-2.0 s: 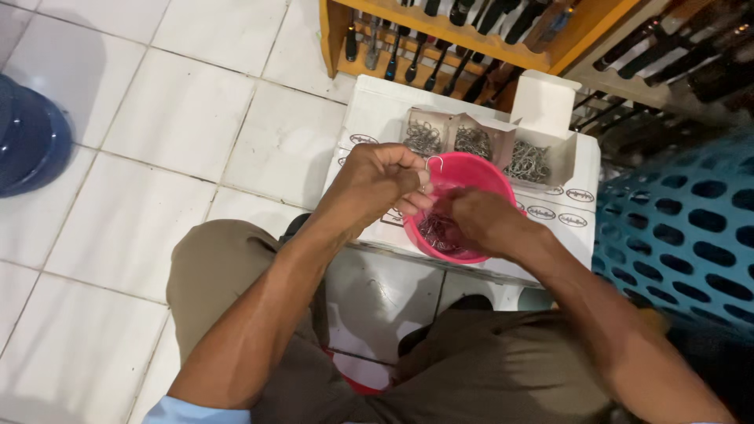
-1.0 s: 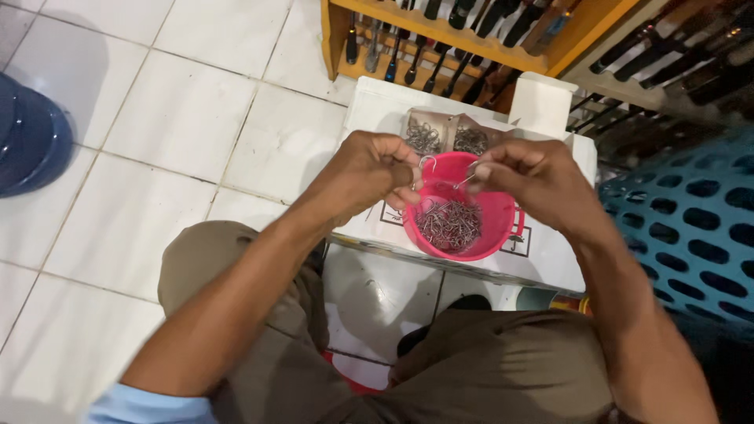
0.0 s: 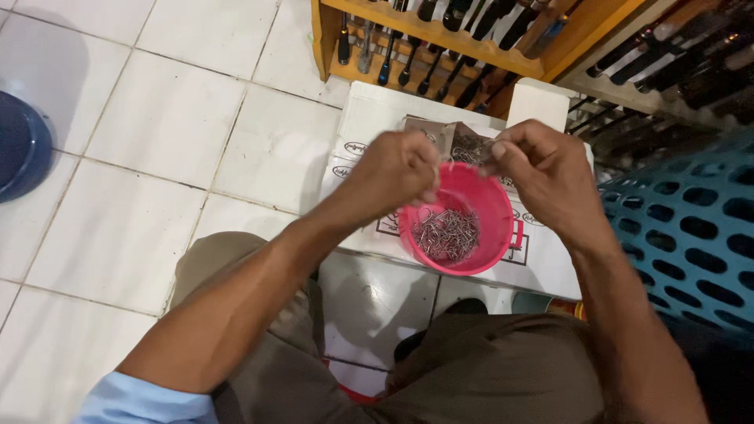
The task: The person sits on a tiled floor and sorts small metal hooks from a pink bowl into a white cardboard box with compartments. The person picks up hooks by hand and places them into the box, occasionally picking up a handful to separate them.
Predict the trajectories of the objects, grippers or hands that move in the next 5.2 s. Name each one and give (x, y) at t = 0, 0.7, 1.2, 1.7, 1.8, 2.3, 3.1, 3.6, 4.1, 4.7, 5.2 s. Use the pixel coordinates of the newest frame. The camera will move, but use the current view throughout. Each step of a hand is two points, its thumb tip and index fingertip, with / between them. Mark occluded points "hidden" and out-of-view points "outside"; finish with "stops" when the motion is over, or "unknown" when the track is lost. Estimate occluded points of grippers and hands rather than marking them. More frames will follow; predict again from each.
pink plastic bowl of hooks: (457, 219) (457, 219) (457, 219) (460, 223) (462, 236) (452, 284) (449, 290) stops
large silver fishing hook: (445, 165) (443, 147) (443, 148) (436, 199) (434, 208) (429, 249) (432, 247) stops
small metal hook: (485, 160) (479, 142) hidden hidden hidden hidden hidden hidden hidden hidden hidden
left hand: (428, 175)/(440, 169) (423, 160)/(440, 150) (426, 159)/(441, 148) (418, 218)/(417, 213) (412, 230)/(414, 228) (402, 254)/(409, 262) (399, 261)/(401, 269) (397, 265)/(400, 273) (397, 261)/(402, 271) stops
right hand: (496, 147)/(491, 148) (490, 149)/(488, 139) (491, 148)/(487, 147) (490, 195)/(488, 182) (491, 204)/(491, 195) (489, 249)/(485, 240) (489, 231)/(465, 214) (457, 231)/(438, 211) (444, 219)/(433, 196) (452, 199)/(443, 186) (445, 196)/(441, 187)

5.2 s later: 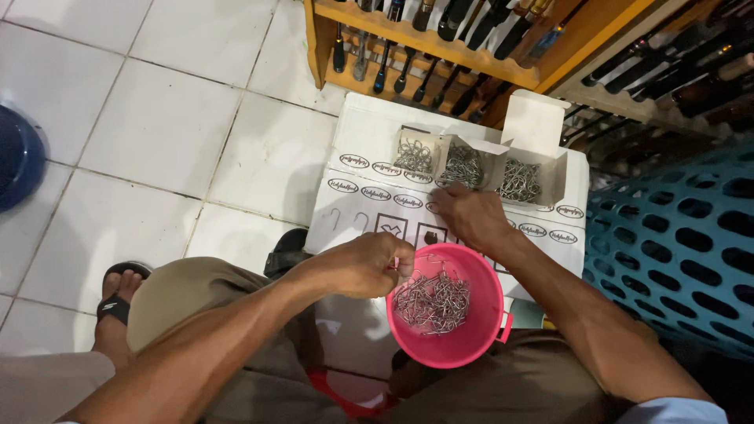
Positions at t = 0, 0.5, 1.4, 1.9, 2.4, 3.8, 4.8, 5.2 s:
pink plastic bowl of hooks: (445, 305) (445, 304) (462, 241) stops
large silver fishing hook: (430, 258) (429, 260) (430, 211) (416, 200) (423, 193) (447, 196) (457, 209) (459, 212)
left hand: (394, 275)/(399, 283) (395, 272)/(398, 281) (409, 223)/(420, 227) (404, 204)/(419, 204) (407, 198)/(419, 197) (435, 204)/(445, 201) (442, 216)/(455, 209) (444, 220)/(460, 210)
right hand: (441, 207)/(437, 198) (469, 176)/(468, 172) (479, 199)/(484, 195) (462, 253)/(458, 231) (444, 231)/(435, 221) (477, 211)/(470, 215) (476, 211)/(467, 197) (470, 213)/(461, 205)

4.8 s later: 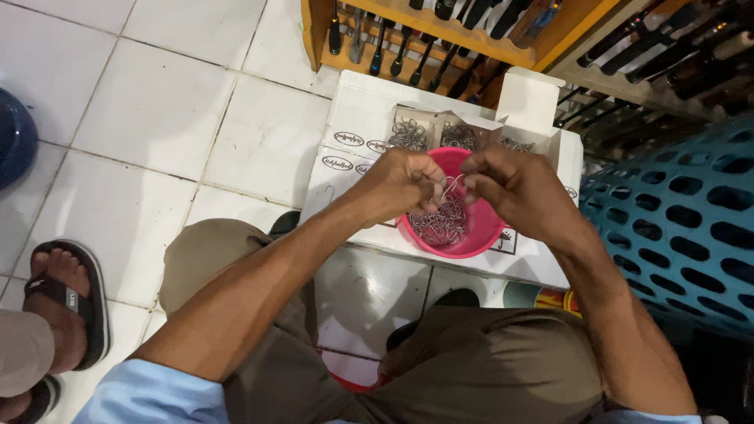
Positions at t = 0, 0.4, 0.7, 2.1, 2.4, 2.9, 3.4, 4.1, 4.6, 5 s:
large silver fishing hook: (449, 183) (450, 185) (448, 185) hidden hidden hidden hidden hidden (417, 175) (423, 175)
small metal hook: (456, 180) (446, 192) (445, 193) hidden hidden hidden hidden hidden hidden hidden
left hand: (434, 190)/(447, 183) (436, 192)/(452, 183) (435, 192)/(451, 184) (407, 237)/(404, 239) (398, 237)/(399, 240) (400, 238)/(401, 240) (402, 233)/(404, 239) (398, 196)/(414, 203) (404, 180)/(410, 191) (409, 181)/(417, 186)
right hand: (467, 183)/(458, 169) (461, 185)/(452, 177) (462, 187)/(449, 181) (490, 145)/(485, 141) (485, 140)/(491, 133) (489, 125)/(482, 110) (475, 122)/(469, 107) (478, 187)/(466, 180) (440, 209)/(437, 205) (455, 204)/(444, 202)

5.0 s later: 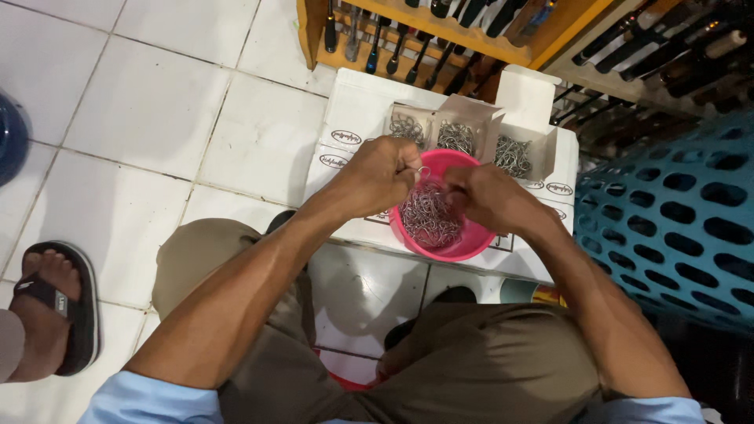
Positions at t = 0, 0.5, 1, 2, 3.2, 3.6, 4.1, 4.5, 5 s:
small metal hook: hidden hidden hidden (460, 181) (535, 124) (533, 139) (533, 141) hidden hidden
left hand: (409, 177)/(417, 182) (409, 172)/(415, 172) (411, 171)/(416, 173) (414, 172)/(422, 173) (419, 170)/(424, 182) (417, 175)/(428, 173) (419, 166)/(426, 172) (410, 169)/(417, 174) (410, 176)/(416, 182)
right hand: (454, 201)/(443, 199) (410, 203)/(419, 197) (407, 205)/(419, 211) (468, 189)/(457, 180) (548, 129)/(535, 112) (548, 146)/(536, 140) (547, 144)/(535, 138) (485, 177)/(465, 177) (407, 227)/(415, 214)

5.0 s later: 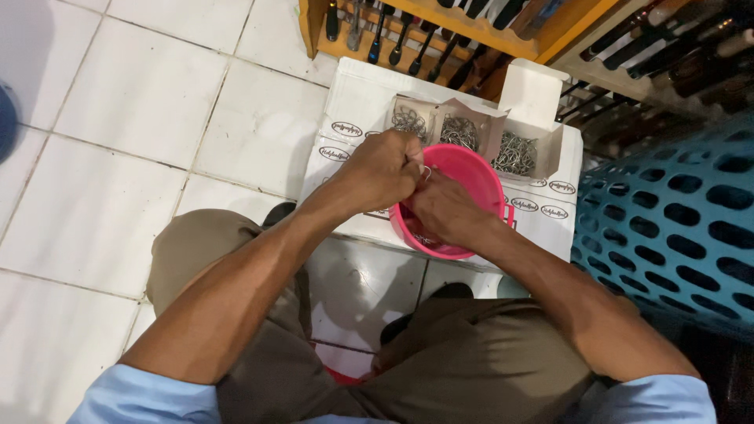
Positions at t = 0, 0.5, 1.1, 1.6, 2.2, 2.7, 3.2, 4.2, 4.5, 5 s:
large silver fishing hook: (425, 172) (425, 167) (432, 172) (440, 169) (434, 182) (440, 184) (443, 179) (436, 162) (425, 170) (425, 173)
small metal hook: hidden hidden (452, 197) (464, 188) (458, 187) (454, 186) (454, 197) hidden hidden hidden
left hand: (414, 170)/(419, 176) (411, 165)/(420, 175) (419, 167)/(429, 172) (430, 166)/(442, 167) (429, 180)/(433, 189) (430, 179)/(439, 182) (435, 176)/(441, 178) (426, 160)/(428, 171) (419, 167)/(425, 170) (415, 170)/(423, 173)
right hand: (407, 221)/(416, 208) (436, 206)/(427, 196) (457, 201)/(451, 186) (476, 195)/(465, 173) (460, 195)/(457, 179) (462, 211)/(457, 190) (465, 180)/(453, 173) (547, 133)/(541, 134) (441, 245)/(414, 195) (436, 207)/(432, 187)

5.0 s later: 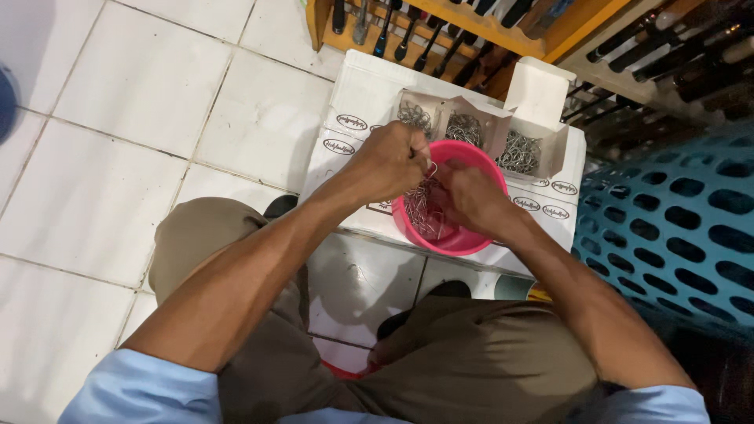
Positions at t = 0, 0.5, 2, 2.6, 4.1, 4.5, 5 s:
large silver fishing hook: (431, 168) (433, 166) (432, 166) (435, 161) (423, 105) (423, 101) (439, 124)
left hand: (422, 165)/(429, 169) (421, 163)/(430, 168) (424, 162)/(429, 169) (425, 159)/(430, 164) (408, 94)/(416, 101) (414, 96)/(418, 104) (426, 125)/(434, 130)
right hand: (440, 204)/(436, 183) (463, 181)/(454, 182) (463, 191)/(455, 193) (466, 174)/(457, 178) (449, 127)/(450, 140) (452, 118)/(455, 133) (447, 211)/(442, 192)

